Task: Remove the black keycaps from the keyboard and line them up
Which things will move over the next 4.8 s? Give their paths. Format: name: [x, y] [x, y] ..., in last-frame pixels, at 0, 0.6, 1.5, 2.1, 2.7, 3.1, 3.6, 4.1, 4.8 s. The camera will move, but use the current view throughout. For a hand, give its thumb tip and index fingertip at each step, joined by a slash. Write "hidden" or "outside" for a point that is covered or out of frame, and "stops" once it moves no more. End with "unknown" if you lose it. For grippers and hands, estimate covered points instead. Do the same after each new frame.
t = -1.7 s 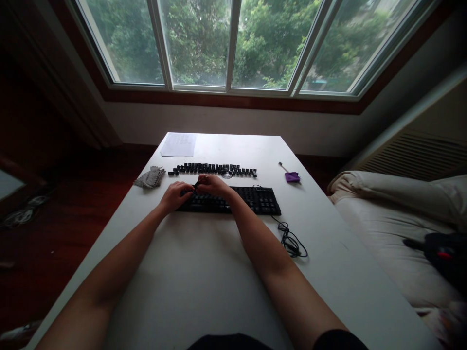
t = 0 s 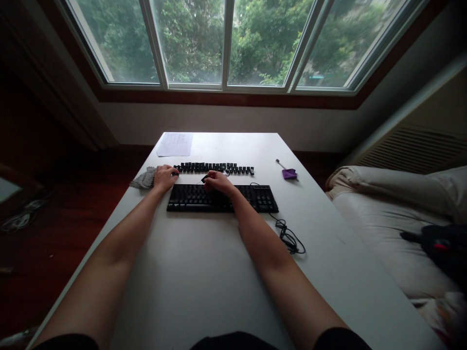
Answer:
black wire keycap puller: [204, 180] [204, 179] [204, 179] [195, 177] [189, 181] [187, 186] [193, 186] [196, 184] [203, 180]
left hand: [177, 176]/[178, 173] [178, 175]/[178, 172] [178, 174]/[179, 171] [182, 184]/[183, 183] [183, 192]/[183, 186] [183, 191]/[183, 185] [187, 196]/[192, 191] [191, 194]/[194, 190] [186, 188]/[191, 184]
right hand: [204, 181]/[207, 180] [204, 182]/[207, 181] [204, 182]/[206, 179] [196, 178]/[196, 178] [189, 182]/[190, 183] [190, 190]/[190, 189] [197, 193]/[198, 190] [197, 190]/[200, 187] [203, 183]/[207, 179]

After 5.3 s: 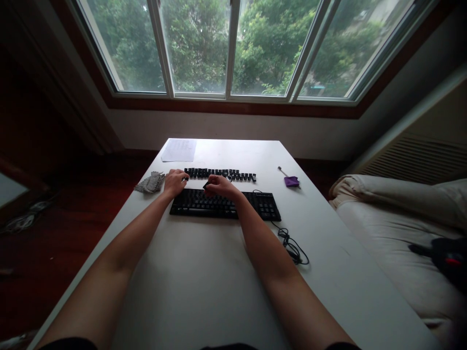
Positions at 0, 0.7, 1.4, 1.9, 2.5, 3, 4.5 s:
black wire keycap puller: [206, 185] [206, 185] [197, 187] [194, 187] [198, 185] [194, 191] [204, 186]
left hand: [186, 181]/[189, 179] [185, 180]/[187, 176] [191, 188]/[194, 186] [192, 190]/[194, 188] [192, 192]/[194, 191] [192, 192]/[194, 191] [199, 194]/[202, 191]
right hand: [205, 188]/[209, 185] [206, 187]/[209, 184] [198, 188]/[199, 188] [196, 190]/[197, 189] [198, 187]/[198, 186] [197, 198]/[196, 196] [206, 190]/[208, 187]

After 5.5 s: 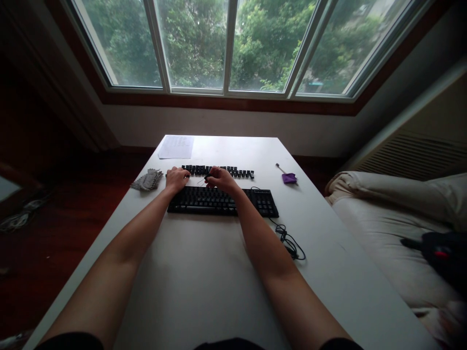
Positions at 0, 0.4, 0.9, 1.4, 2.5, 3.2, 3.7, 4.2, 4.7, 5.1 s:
black keycap: hidden hidden hidden hidden hidden [201, 189] [191, 180] [190, 175] stops
left hand: [188, 178]/[190, 176] [188, 176]/[189, 174] [187, 177]/[189, 174] [189, 178]/[191, 175] [197, 187]/[199, 186] [200, 191]/[204, 187] [191, 182]/[194, 177] [191, 178]/[193, 175] stops
right hand: [207, 180]/[211, 175] [207, 181]/[210, 177] [207, 181]/[210, 178] [205, 180]/[205, 181] [208, 191]/[210, 188] [207, 190]/[207, 188] [210, 186]/[211, 185] [210, 188]/[210, 186] [209, 188]/[208, 186] [207, 178]/[206, 177]

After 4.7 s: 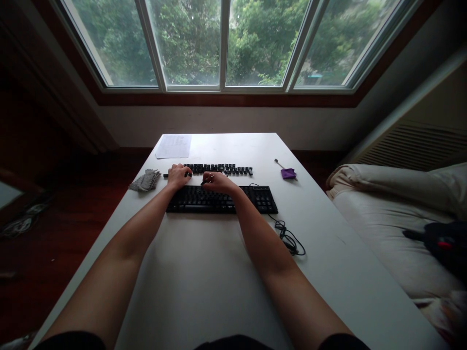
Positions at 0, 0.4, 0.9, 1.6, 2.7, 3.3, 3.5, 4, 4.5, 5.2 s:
black wire keycap puller: [204, 182] [202, 176] [201, 181] [202, 190] [212, 186] [213, 185] stops
black keycap: hidden hidden hidden hidden [205, 192] [193, 175] [193, 174] [193, 174] [193, 174] hidden
left hand: [190, 177]/[191, 173] [188, 177]/[191, 174] [194, 190]/[199, 189] [195, 191]/[199, 190] [203, 193]/[207, 189] [192, 178]/[195, 174] [194, 176]/[197, 174] [195, 176]/[196, 174] [194, 177]/[195, 173] [198, 180]/[199, 179]
right hand: [206, 187]/[205, 185] [203, 177]/[203, 175] [202, 182]/[202, 182] [205, 195]/[205, 194] [210, 190]/[214, 189] [211, 189]/[215, 187] [212, 189]/[215, 187] [211, 189]/[215, 187] [211, 189]/[215, 188] [212, 185]/[215, 183]

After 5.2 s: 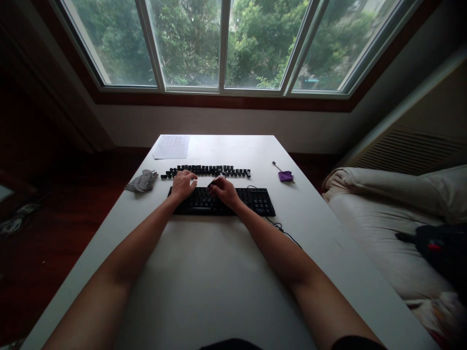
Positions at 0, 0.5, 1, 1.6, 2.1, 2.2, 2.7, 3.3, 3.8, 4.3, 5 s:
black wire keycap puller: [212, 184] [203, 190] [215, 189] [212, 186] [216, 183] [216, 183] [218, 180] [219, 180] [216, 181] [208, 189] [218, 183]
black keycap: hidden hidden hidden [208, 192] [203, 184] [198, 181] [196, 173] [196, 174] hidden hidden hidden
left hand: [196, 182]/[197, 180] [198, 189]/[200, 188] [200, 187]/[202, 188] [205, 195]/[208, 192] [200, 188]/[205, 185] [196, 184]/[201, 182] [196, 176]/[200, 174] [197, 177]/[199, 175] [201, 181]/[202, 179] [205, 188]/[207, 186] [211, 193]/[214, 189]
right hand: [211, 187]/[213, 184] [203, 193]/[204, 194] [213, 194]/[215, 192] [212, 192]/[215, 189] [215, 186]/[219, 183] [215, 186]/[220, 182] [217, 183]/[222, 180] [217, 183]/[222, 181] [216, 184]/[218, 182] [211, 197]/[210, 195] [219, 188]/[221, 185]

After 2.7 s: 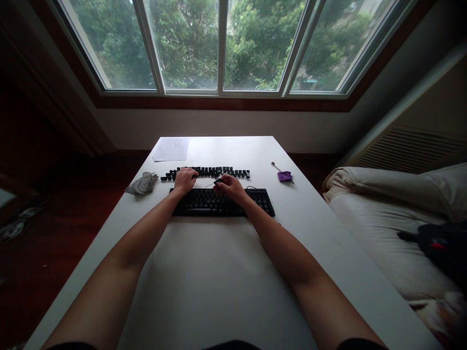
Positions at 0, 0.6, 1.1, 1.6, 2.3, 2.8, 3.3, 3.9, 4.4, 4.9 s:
black wire keycap puller: [217, 181] [218, 181] [215, 183] [207, 190] [218, 184] stops
black keycap: hidden hidden hidden hidden [212, 191] [212, 188] [199, 179] stops
left hand: [195, 178]/[199, 176] [197, 178]/[198, 176] [200, 182]/[202, 181] [205, 189]/[206, 187] [210, 194]/[213, 190] [209, 191]/[214, 186] [199, 182]/[202, 178] [201, 180]/[203, 177] [200, 179]/[201, 175] [195, 179]/[200, 175]
right hand: [216, 184]/[221, 182] [216, 184]/[221, 182] [215, 186]/[218, 183] [210, 198]/[210, 196] [218, 189]/[220, 186] stops

